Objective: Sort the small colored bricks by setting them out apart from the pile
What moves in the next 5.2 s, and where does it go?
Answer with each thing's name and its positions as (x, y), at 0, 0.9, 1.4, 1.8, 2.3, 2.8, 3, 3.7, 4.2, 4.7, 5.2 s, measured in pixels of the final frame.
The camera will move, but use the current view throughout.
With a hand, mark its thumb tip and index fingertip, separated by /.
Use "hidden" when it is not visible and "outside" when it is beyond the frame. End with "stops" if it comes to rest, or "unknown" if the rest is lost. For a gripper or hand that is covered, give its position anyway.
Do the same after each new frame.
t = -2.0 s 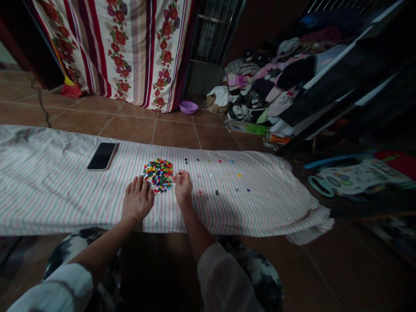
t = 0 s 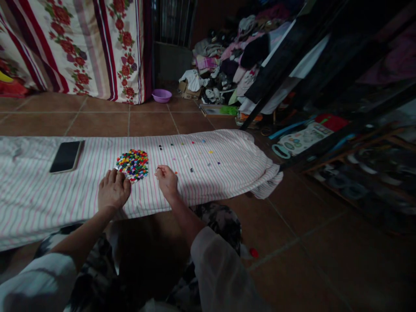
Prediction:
small dark brown brick: hidden (153, 175) (164, 172) (164, 174) (165, 173) (164, 173) stops

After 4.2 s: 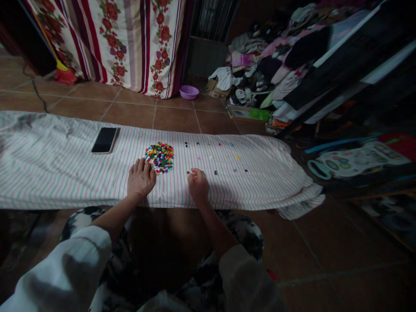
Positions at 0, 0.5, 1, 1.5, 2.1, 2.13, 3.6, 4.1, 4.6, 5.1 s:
small dark brown brick: hidden hidden hidden hidden (167, 157) (167, 157) (188, 170) stops
right hand: (192, 175)/(190, 171) (173, 173)/(170, 168) (170, 162)/(166, 163) (166, 162)/(166, 163) (169, 160)/(166, 159) (169, 159)/(166, 158) (190, 174)/(186, 169) (189, 174)/(185, 170) (186, 174)/(184, 170) (189, 172)/(187, 168)

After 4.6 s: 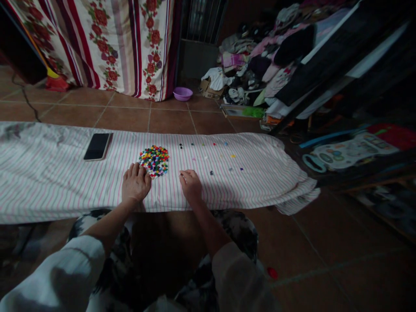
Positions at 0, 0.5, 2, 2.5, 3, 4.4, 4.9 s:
small dark gray brick: hidden hidden hidden hidden (166, 158) (219, 165) (215, 173)
right hand: (182, 176)/(179, 173) (184, 174)/(182, 170) (191, 172)/(187, 168) (169, 161)/(165, 162) (169, 161)/(166, 161) (218, 168)/(214, 164) (218, 175)/(211, 171)

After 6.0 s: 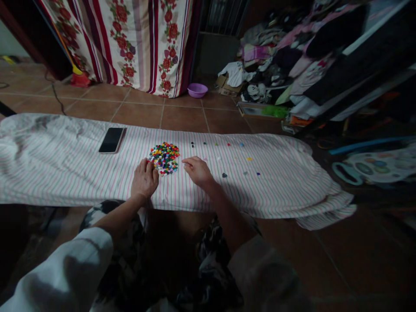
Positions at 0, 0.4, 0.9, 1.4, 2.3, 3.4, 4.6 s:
left hand: (157, 172)/(157, 164) (166, 176)/(154, 161) (161, 173)/(153, 161) (171, 175)/(156, 159) (175, 173)/(174, 162) (164, 182)/(168, 171) (166, 183)/(169, 170)
right hand: (187, 166)/(181, 163) (173, 171)/(171, 161) (175, 164)/(169, 159) (182, 159)/(177, 159) (181, 159)/(175, 159) (173, 173)/(170, 172) (184, 172)/(183, 170)

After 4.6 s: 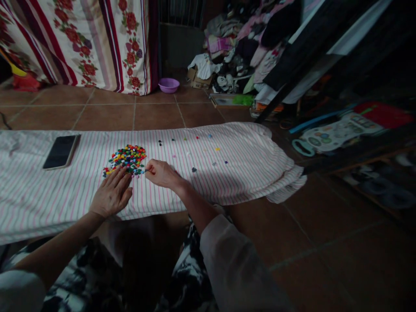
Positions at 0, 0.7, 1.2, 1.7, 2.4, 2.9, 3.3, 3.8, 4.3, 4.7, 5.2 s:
small dark gray brick: (146, 170) (177, 162) (196, 165) stops
small dark gray brick: hidden hidden hidden hidden hidden hidden hidden (136, 167) (172, 155) (200, 159) (194, 164)
right hand: (148, 173)/(147, 172) (179, 164)/(177, 163) (200, 167)/(197, 166) (201, 168)/(196, 167) (172, 161)/(168, 161) (137, 171)/(131, 173) (139, 172)/(134, 173) (141, 169)/(136, 169) (176, 157)/(172, 156) (204, 160)/(200, 158) (198, 165)/(192, 165)

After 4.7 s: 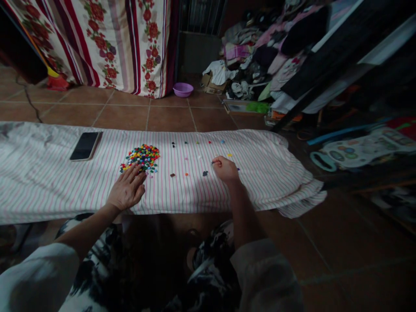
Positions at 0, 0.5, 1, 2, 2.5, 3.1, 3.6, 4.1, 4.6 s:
small dark gray brick: (212, 163) (206, 168) stops
right hand: (217, 165)/(212, 163) (209, 169)/(204, 169) (207, 176)/(203, 170) (162, 165)/(157, 165) (148, 167)/(146, 169) (153, 159)/(149, 158) (150, 162)/(147, 162) stops

